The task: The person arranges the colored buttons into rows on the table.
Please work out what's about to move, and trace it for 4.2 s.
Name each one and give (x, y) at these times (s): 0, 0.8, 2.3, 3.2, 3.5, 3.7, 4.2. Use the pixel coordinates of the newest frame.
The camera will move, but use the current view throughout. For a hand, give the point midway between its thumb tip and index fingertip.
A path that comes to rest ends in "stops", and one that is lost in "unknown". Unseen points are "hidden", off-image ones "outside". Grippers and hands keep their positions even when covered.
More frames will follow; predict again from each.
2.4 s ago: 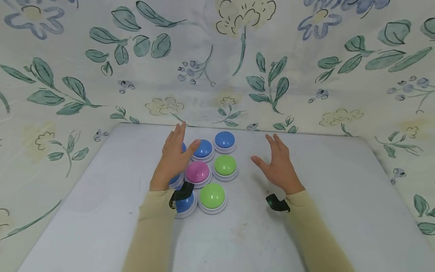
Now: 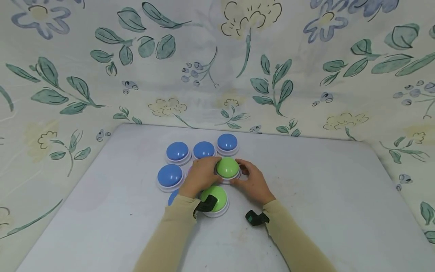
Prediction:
green button with white base: (228, 168) (230, 166) (243, 158) (262, 152) (267, 151) (271, 151) (280, 149)
left hand: (211, 168) (213, 165) (226, 157) (243, 152) (249, 151) (253, 151) (262, 150)
right hand: (223, 169) (225, 166) (237, 158) (254, 153) (260, 151) (264, 151) (273, 150)

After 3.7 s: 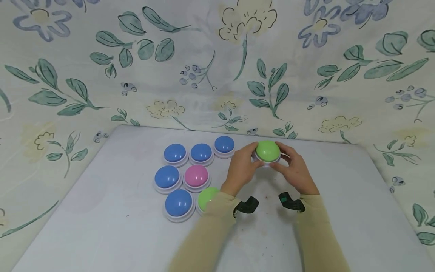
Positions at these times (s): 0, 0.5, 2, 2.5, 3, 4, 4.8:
green button with white base: (268, 153) (277, 151) (283, 152) stops
left hand: (250, 152) (258, 152) (264, 153) (263, 152) (263, 153) (260, 151) (253, 140)
right hand: (260, 152) (270, 152) (278, 154) (277, 153) (276, 153) (279, 153) (271, 145)

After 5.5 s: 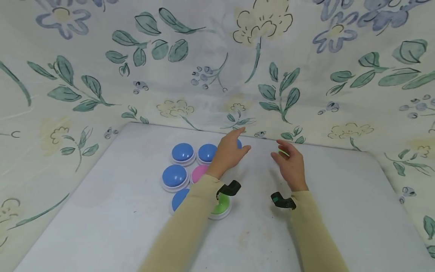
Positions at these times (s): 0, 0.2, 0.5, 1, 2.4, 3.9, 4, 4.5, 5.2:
blue button with white base: (233, 147) (233, 147) (233, 147) (233, 147) (233, 147) (244, 144) (245, 144) (250, 145) (257, 148)
left hand: (236, 136) (230, 136) (223, 135) (217, 139) (217, 148) (228, 145) (229, 145) (235, 146) (240, 150)
right hand: (263, 146) (257, 146) (248, 145) (234, 143) (226, 147) (237, 144) (238, 144) (243, 145) (250, 149)

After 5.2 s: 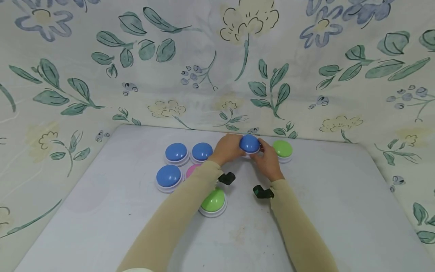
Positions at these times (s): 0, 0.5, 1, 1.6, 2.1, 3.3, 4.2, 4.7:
blue button with white base: (249, 145) (252, 147) (254, 147) stops
left hand: (234, 147) (236, 149) (238, 150) (240, 150) (241, 149) (240, 147) (213, 133) (196, 133)
right hand: (243, 146) (246, 148) (248, 148) (249, 149) (250, 150) (250, 148) (243, 145) (231, 145)

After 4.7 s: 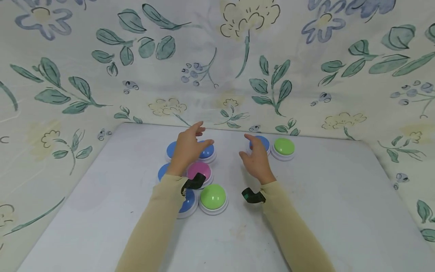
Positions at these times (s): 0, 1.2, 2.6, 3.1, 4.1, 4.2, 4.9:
blue button with white base: (205, 152) (205, 152) (204, 151) (205, 151) (206, 147) (206, 146) (212, 143)
left hand: (197, 131) (185, 139) (190, 148) (190, 148) (192, 145) (192, 144) (199, 142)
right hand: (232, 143) (204, 146) (201, 152) (201, 153) (203, 150) (203, 149) (208, 146)

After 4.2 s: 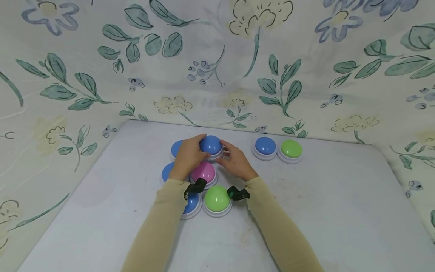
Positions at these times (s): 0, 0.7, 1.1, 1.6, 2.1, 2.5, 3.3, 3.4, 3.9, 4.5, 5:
blue button with white base: (211, 147) (217, 143) (220, 143) (226, 141) (231, 141) (235, 140) (237, 142) (237, 142) stops
left hand: (197, 144) (204, 142) (206, 141) (213, 139) (216, 139) (220, 139) (223, 143) stops
right hand: (208, 149) (213, 146) (215, 145) (220, 142) (225, 141) (228, 140) (231, 142) stops

